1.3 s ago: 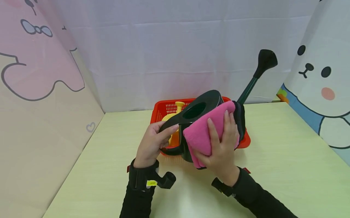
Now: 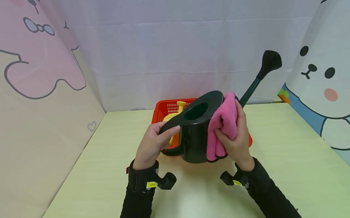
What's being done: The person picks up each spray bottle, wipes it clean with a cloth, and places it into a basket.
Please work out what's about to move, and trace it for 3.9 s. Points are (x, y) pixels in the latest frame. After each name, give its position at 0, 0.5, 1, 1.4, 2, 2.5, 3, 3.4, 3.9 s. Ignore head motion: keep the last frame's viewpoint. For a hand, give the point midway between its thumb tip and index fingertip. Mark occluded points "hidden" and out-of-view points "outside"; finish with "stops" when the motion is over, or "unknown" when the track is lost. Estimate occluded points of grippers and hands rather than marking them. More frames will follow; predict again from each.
pink cloth: (223, 126) (214, 130) (197, 145) (210, 130) (220, 126) (200, 140) (205, 135) (219, 126) (212, 129)
left hand: (176, 130) (176, 129) (176, 129) (174, 128) (175, 128) (176, 129) (171, 129) (168, 129) (168, 128)
right hand: (225, 116) (209, 129) (183, 150) (203, 132) (220, 117) (186, 145) (194, 140) (218, 118) (208, 125)

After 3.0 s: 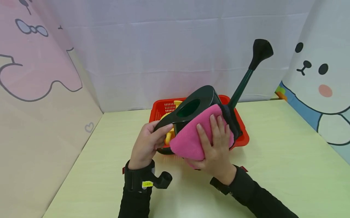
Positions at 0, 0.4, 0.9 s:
pink cloth: (202, 134) (215, 125) (209, 128)
right hand: (191, 139) (214, 117) (205, 125)

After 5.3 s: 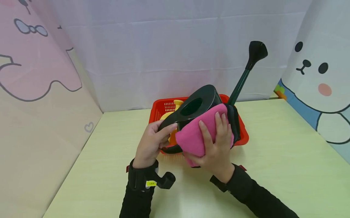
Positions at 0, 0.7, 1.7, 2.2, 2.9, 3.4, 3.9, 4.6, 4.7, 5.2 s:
dark green watering can: (203, 115) (198, 119) (200, 116) (194, 112) (193, 114) (201, 116) (200, 118) (201, 122) (202, 122) (205, 121)
pink cloth: (205, 133) (217, 124) (193, 145) (206, 131) (206, 132) (196, 143) (210, 130) (215, 130) (212, 133) (195, 146)
left hand: (173, 127) (167, 128) (169, 127) (159, 127) (157, 125) (168, 127) (167, 128) (172, 130) stops
right hand: (194, 135) (216, 116) (179, 150) (199, 135) (197, 133) (179, 149) (202, 129) (209, 126) (203, 131) (178, 152)

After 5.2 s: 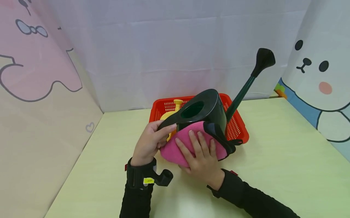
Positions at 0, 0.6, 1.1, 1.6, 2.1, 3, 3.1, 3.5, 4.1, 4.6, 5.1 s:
pink cloth: (194, 144) (213, 126) (218, 125) (199, 141) (205, 134) (218, 126) (218, 127) (200, 144) (218, 129) (217, 128) (206, 137)
right hand: (176, 150) (209, 122) (217, 116) (180, 148) (189, 140) (214, 120) (211, 123) (182, 148) (218, 121) (215, 120) (199, 135)

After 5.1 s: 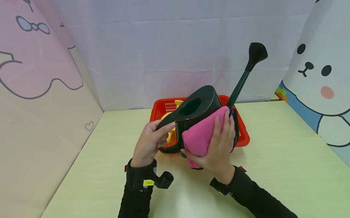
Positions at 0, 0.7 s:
pink cloth: (207, 134) (201, 141)
right hand: (200, 132) (194, 143)

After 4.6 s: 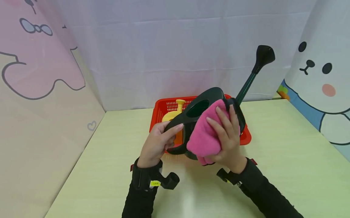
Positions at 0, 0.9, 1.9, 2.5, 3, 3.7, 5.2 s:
pink cloth: (212, 130) (217, 128) (219, 127) (214, 132) (196, 147) (223, 127) (213, 130)
right hand: (203, 133) (215, 122) (218, 119) (211, 127) (184, 150) (221, 120) (204, 132)

